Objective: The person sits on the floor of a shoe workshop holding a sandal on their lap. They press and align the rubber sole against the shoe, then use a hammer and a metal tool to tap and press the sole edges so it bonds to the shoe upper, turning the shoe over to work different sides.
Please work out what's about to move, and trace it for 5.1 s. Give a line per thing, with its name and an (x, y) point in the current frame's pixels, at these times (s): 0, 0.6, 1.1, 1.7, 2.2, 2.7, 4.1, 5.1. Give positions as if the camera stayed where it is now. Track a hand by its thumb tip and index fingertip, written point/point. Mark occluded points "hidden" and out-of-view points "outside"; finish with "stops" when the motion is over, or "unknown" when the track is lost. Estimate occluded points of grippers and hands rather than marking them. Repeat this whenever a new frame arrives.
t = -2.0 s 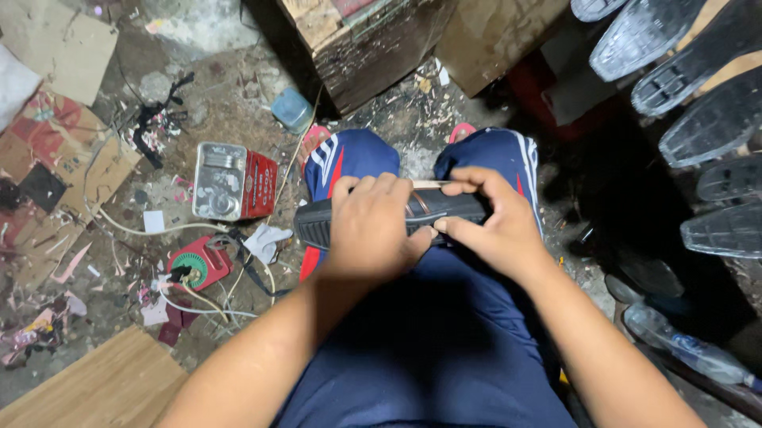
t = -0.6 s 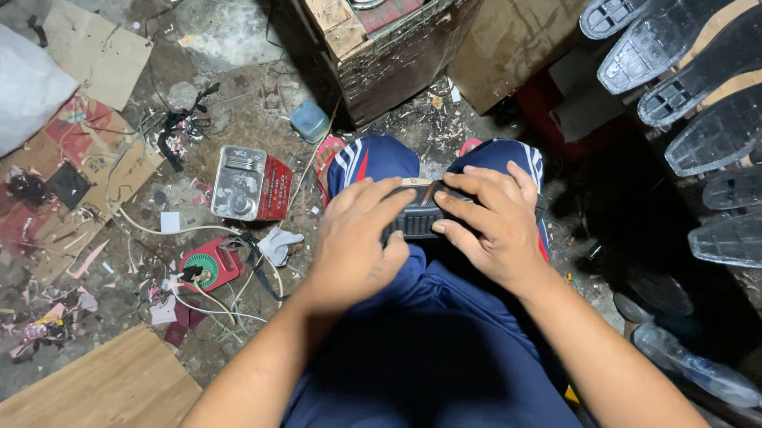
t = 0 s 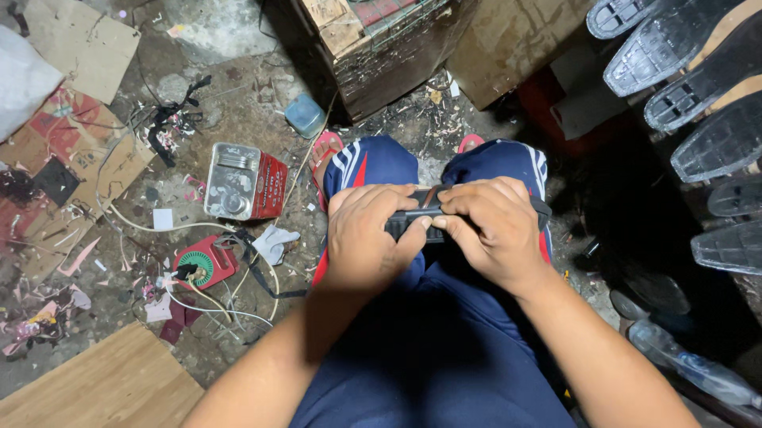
black shoe with brown-trimmed strap: (429, 212) (439, 211) (435, 214) (426, 218) (429, 217) (429, 215) (449, 185) (448, 179)
cobbler's hammer with wooden handle: hidden hidden hidden hidden hidden hidden outside (504, 198)
left hand: (422, 222)/(411, 206) (426, 222)/(411, 200) (421, 230)/(406, 206) (410, 237)/(393, 198) (406, 234)/(390, 203) (410, 230)/(393, 197) (398, 159)/(385, 145) (392, 156)/(385, 160)
right hand: (439, 219)/(450, 209) (463, 230)/(469, 192) (457, 220)/(490, 190) (455, 226)/(485, 196) (468, 237)/(487, 195) (467, 234)/(482, 201) (752, 205)/outside (517, 266)/(536, 238)

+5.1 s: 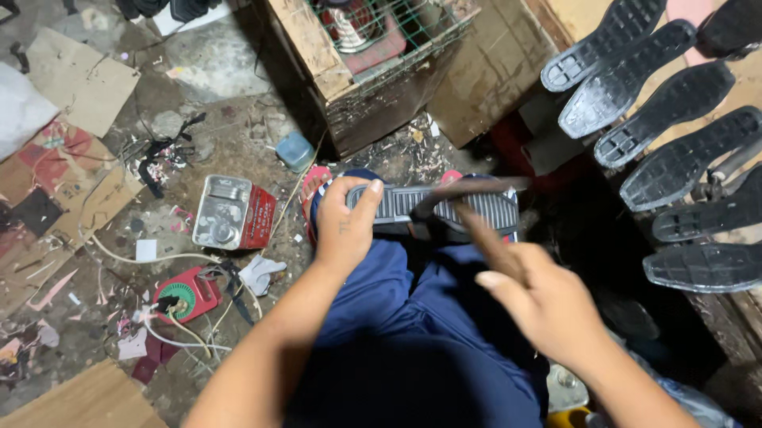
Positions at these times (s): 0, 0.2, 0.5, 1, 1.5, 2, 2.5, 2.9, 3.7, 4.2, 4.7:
black shoe with brown-trimmed strap: (426, 207) (432, 211) (435, 216) (434, 221) (436, 221) (435, 218) (410, 279) (399, 276) (401, 269) (399, 273) (404, 262)
cobbler's hammer with wooden handle: (476, 224) (694, 320) (733, 247) (541, 254) (563, 244) (554, 230) (541, 285) (486, 260) (478, 236) (474, 220) (469, 206)
left hand: (377, 186)/(370, 190) (377, 189)/(371, 192) (377, 190)/(372, 193) (376, 190)/(372, 190) (379, 191)/(374, 193) (382, 200)/(373, 184) (375, 240)/(382, 203) (363, 241)/(377, 206) (374, 238)/(383, 207) (377, 235)/(382, 204) (386, 215)/(385, 198)
right hand: (490, 284)/(506, 260) (536, 285)/(530, 278) (575, 311)/(562, 287) (547, 304)/(560, 310) (549, 318)/(548, 320) (504, 302)/(511, 292) (524, 294)/(521, 294) (464, 264)/(469, 281) (451, 243)/(457, 258) (442, 229)/(455, 242) (434, 223)/(455, 231)

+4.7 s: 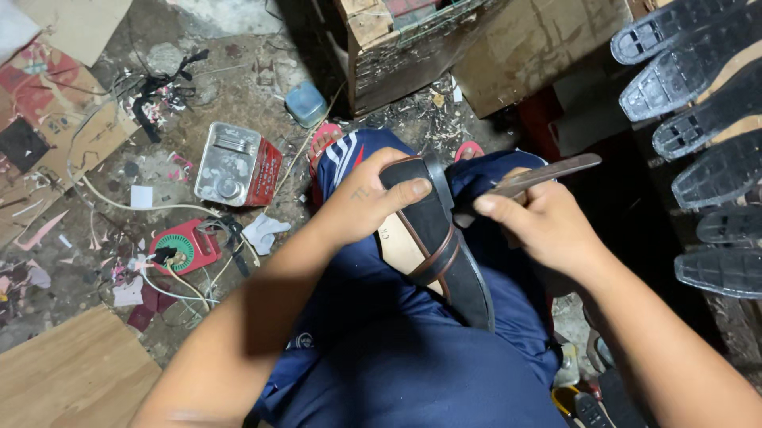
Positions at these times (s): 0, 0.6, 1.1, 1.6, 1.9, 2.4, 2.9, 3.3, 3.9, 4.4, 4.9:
black shoe with brown-trimmed strap: (436, 240) (440, 239) (440, 235) (498, 299) (495, 305) (457, 264) (418, 243) (387, 248) (385, 203) (393, 191) (399, 186)
cobbler's hammer with wooden handle: (519, 188) (526, 165) (521, 190) (635, 278) (675, 319) (610, 295) (559, 309) (510, 335) (481, 278) (477, 261) (481, 226)
left hand: (423, 188)/(421, 168) (432, 211)/(423, 172) (432, 213)/(423, 171) (523, 338)/(483, 250) (512, 355)/(492, 251) (443, 317)/(462, 265) (427, 333)/(441, 306) (355, 250)/(384, 237) (381, 245)/(376, 190) (392, 235)/(382, 180) (389, 235)/(370, 185)
right hand: (478, 202)/(497, 212) (485, 187)/(504, 184) (474, 199)/(510, 200) (555, 296)/(596, 299) (592, 330)/(629, 334) (537, 316)/(560, 312) (488, 318)/(527, 318) (449, 350)/(486, 344) (429, 290)/(454, 297) (433, 263)/(463, 272) (434, 244)/(455, 250)

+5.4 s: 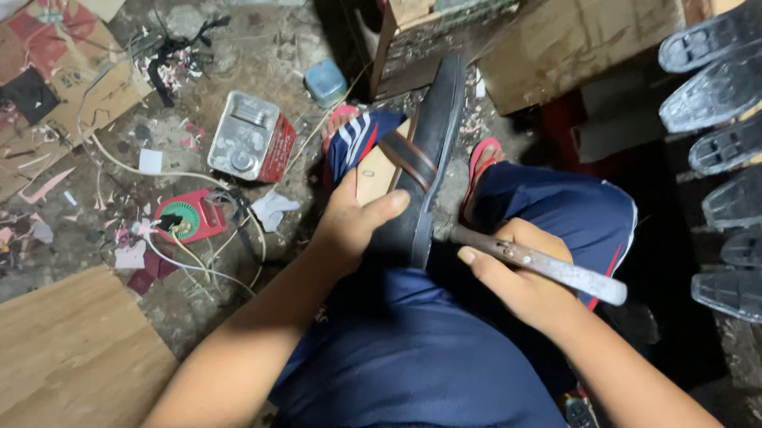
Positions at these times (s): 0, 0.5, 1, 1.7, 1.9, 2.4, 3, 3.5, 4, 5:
black shoe with brown-trimmed strap: (417, 166) (407, 144) (409, 202) (413, 228) (413, 229) (420, 224) (428, 220) (424, 205) (426, 222) (448, 218)
cobbler's hammer with wooden handle: (519, 256) (491, 239) (475, 289) (493, 242) (477, 217) (502, 232) (516, 199) (514, 195) (534, 194) (555, 157)
left hand: (404, 200)/(409, 155) (396, 180)/(388, 134) (338, 162)/(390, 138) (375, 140)/(420, 144) (388, 141)/(429, 151) (390, 134)/(430, 130) (413, 128)/(441, 141) (404, 100)/(427, 104) (405, 103)/(431, 115) (482, 211)/(452, 132)
right hand: (463, 256)/(491, 263) (432, 240)/(464, 250) (435, 316)/(467, 272) (448, 266)/(470, 252) (437, 252)/(454, 240) (452, 246)/(487, 235) (459, 221)/(497, 216) (453, 212)/(496, 207) (476, 206)/(502, 210) (507, 179)/(525, 178)

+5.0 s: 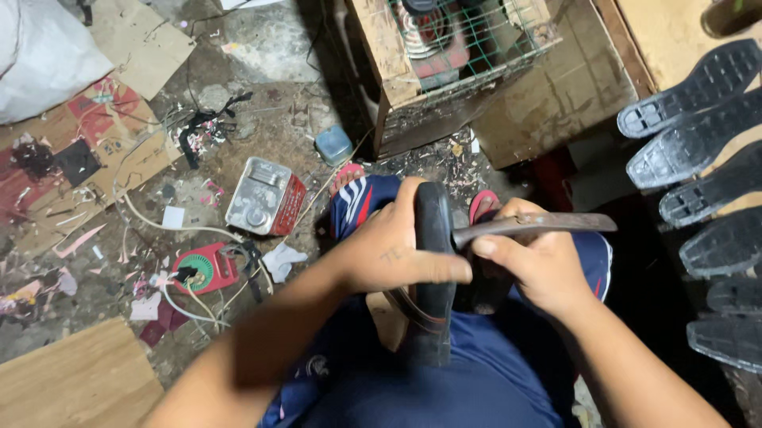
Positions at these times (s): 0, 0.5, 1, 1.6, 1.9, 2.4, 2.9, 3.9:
black shoe with brown-trimmed strap: (429, 279) (451, 305) (469, 321) (405, 286) (390, 286) (409, 231) (405, 218) (459, 275)
cobbler's hammer with wooden handle: (522, 224) (576, 326) (612, 371) (508, 394) (457, 402) (459, 342) (455, 359) hidden
left hand: (456, 274)/(431, 202) (486, 360)/(443, 252) (469, 360)/(471, 266) (331, 230)/(369, 208) (367, 273)/(414, 297) (390, 239)/(428, 256) (401, 240)/(421, 253) (450, 261)/(467, 280)
right hand: (480, 243)/(498, 242) (505, 321)/(538, 325) (553, 367)/(564, 354) (444, 390)/(473, 376) (399, 407)/(416, 391) (422, 335)/(447, 342) (413, 337)/(450, 338) (427, 335)/(437, 298)

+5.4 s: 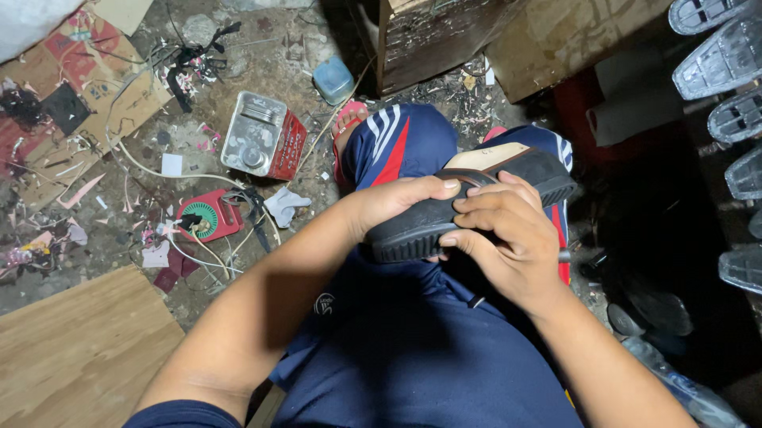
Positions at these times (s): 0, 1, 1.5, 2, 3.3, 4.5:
black shoe with brown-trimmed strap: (470, 200) (464, 199) (468, 194) (442, 161) (423, 115) (427, 167)
cobbler's hammer with wooden handle: (563, 256) hidden hidden (558, 296) (494, 220) (576, 232)
left hand: (451, 183)/(473, 209) (441, 181)/(459, 212) (440, 196)/(470, 192) (414, 179)/(448, 175) (429, 132)/(445, 120) (394, 182)/(434, 186)
right hand: (446, 239)/(460, 222) (459, 228)/(473, 213) (470, 241)/(495, 220) (539, 295)/(558, 263) (439, 214)/(467, 233) (520, 208)/(550, 202)

